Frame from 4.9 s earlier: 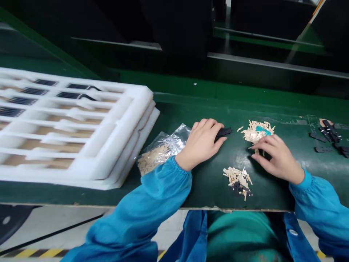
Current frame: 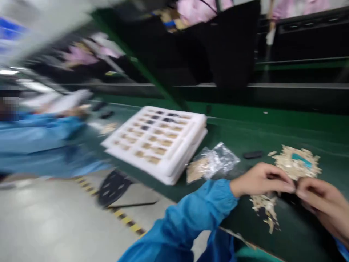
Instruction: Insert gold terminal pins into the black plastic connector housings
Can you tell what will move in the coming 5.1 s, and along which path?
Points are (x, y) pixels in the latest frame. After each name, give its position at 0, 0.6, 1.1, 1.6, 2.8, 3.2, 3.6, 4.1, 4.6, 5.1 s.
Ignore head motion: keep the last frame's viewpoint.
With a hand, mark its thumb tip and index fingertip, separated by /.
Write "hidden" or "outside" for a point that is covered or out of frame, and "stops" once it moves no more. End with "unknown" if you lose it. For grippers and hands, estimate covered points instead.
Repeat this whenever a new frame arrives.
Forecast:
black plastic connector housing: (252, 155) (252, 155) (257, 154) (284, 172) (283, 177) (284, 178) stops
small gold terminal pin: hidden (295, 185) (303, 186) (295, 177) (291, 173) (291, 173) (292, 174) (292, 174) (291, 174) hidden
left hand: (297, 196)/(294, 193) (303, 193)/(290, 192) (254, 152)/(251, 153) (288, 179)/(288, 166) (291, 189)/(285, 170) (293, 193)/(287, 171) (292, 192)/(289, 172) (289, 193)/(290, 174) (289, 191)/(288, 172) (289, 192)/(287, 173)
right hand: (293, 189)/(294, 199) (295, 188)/(295, 195) (302, 185)/(303, 194) (296, 178)/(297, 183) (291, 177)/(291, 180) (290, 177)/(292, 182) (292, 178)/(293, 183) (291, 177)/(293, 183) (290, 178)/(290, 182) (290, 180)/(291, 187)

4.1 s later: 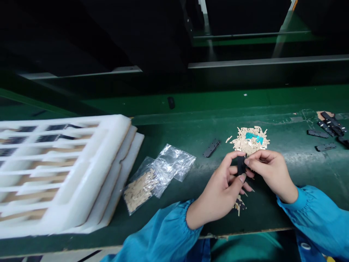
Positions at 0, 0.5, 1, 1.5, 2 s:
right hand: (245, 161)/(248, 165) (244, 161)/(246, 165) (244, 164)/(247, 169) (244, 166)/(249, 171) (245, 168)/(249, 170)

